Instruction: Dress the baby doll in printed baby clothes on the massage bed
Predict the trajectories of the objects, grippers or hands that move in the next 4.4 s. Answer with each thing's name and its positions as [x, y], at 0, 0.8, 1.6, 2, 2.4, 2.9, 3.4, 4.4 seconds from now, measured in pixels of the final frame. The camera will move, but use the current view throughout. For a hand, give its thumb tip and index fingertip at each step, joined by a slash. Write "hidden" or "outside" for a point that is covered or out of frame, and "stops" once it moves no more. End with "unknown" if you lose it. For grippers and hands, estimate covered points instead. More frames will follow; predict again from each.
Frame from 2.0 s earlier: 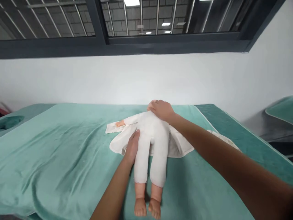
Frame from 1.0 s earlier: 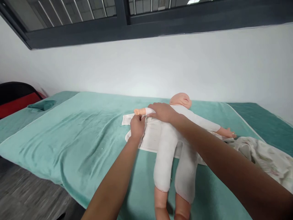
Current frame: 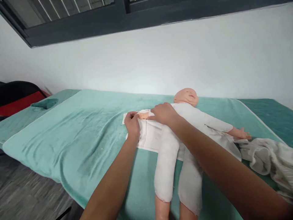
baby doll with white cloth body: [180, 141] [179, 139] [181, 133] [171, 134] [171, 137] [172, 138] [174, 140] [170, 138]
printed long-sleeved baby shirt: [159, 136] [160, 135] [167, 134] [193, 139] [198, 140] [176, 128] stops
left hand: [137, 115]/[137, 113] [143, 112]/[145, 112] [144, 114]/[144, 114] [154, 105]/[154, 105] [179, 117]/[175, 115] [157, 144]/[158, 143] [170, 115]/[167, 117] [205, 126]/[203, 119]
right hand: [149, 117]/[157, 118] [161, 108]/[160, 106] [197, 111]/[199, 108] [185, 113]/[190, 106] [183, 114]/[187, 107] [182, 114]/[187, 107] [182, 114]/[186, 108] [217, 112]/[216, 114]

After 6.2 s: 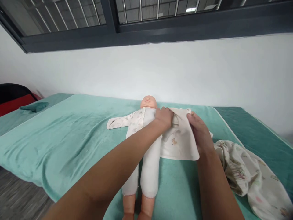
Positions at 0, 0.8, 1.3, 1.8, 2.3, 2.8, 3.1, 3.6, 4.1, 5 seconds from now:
baby doll with white cloth body: [146, 142] [146, 144] [146, 144] [146, 144] [146, 144] [146, 144] [146, 144] [146, 144] [146, 144] [151, 134]
printed long-sleeved baby shirt: [163, 130] [151, 128] [149, 128] [151, 128] [148, 129] [152, 130] [153, 130] [151, 129] [152, 127] [154, 123]
left hand: [169, 120]/[171, 115] [148, 106]/[149, 104] [144, 115]/[145, 112] [146, 107]/[146, 109] [127, 140]/[131, 142] [112, 124]/[113, 120] [108, 126]/[112, 125] [109, 123]/[109, 120] [121, 125]/[124, 125] [134, 126]/[136, 123]
right hand: [187, 113]/[182, 112] [158, 126]/[159, 133] [149, 148]/[150, 140] [153, 141]/[155, 146] [158, 126]/[161, 135] [174, 120]/[175, 121] [172, 125]/[173, 133] [172, 142]/[172, 150] unknown

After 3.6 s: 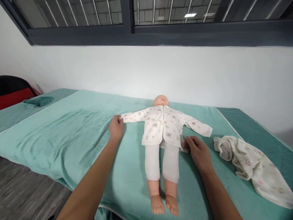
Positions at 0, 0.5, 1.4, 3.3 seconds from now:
baby doll with white cloth body: [163, 138] [163, 138] [166, 130] [165, 128]
printed long-sleeved baby shirt: [163, 125] [164, 123] [166, 119] [166, 117]
printed baby pants: [251, 164] [251, 164] [251, 164] [212, 159]
left hand: [121, 119]/[120, 116] [135, 121]/[136, 121] [148, 122]/[148, 119] [158, 122]/[157, 119]

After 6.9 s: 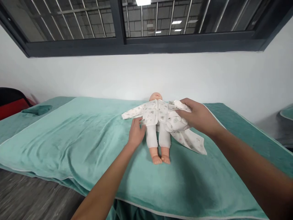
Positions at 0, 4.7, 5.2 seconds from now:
printed baby pants: [182, 125] [185, 136] [175, 118]
left hand: [146, 125]/[144, 120] [175, 111]/[173, 110] [168, 83]/[159, 88]

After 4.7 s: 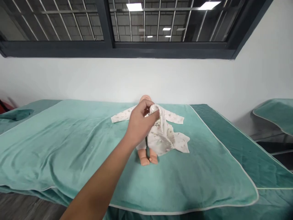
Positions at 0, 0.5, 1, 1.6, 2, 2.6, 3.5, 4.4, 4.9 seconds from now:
printed baby pants: [164, 134] [150, 117] [138, 108] [136, 120] [138, 120] [134, 127] [137, 135] [130, 137] [138, 129]
left hand: [156, 112]/[154, 111] [145, 86]/[138, 91] unknown

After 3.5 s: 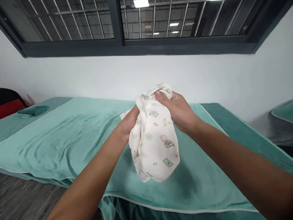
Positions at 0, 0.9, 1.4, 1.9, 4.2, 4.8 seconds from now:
printed baby pants: [154, 133] [145, 134] [151, 127] [150, 130] [159, 167] [159, 158]
right hand: [155, 92]/[153, 98] [152, 122]/[148, 122] unknown

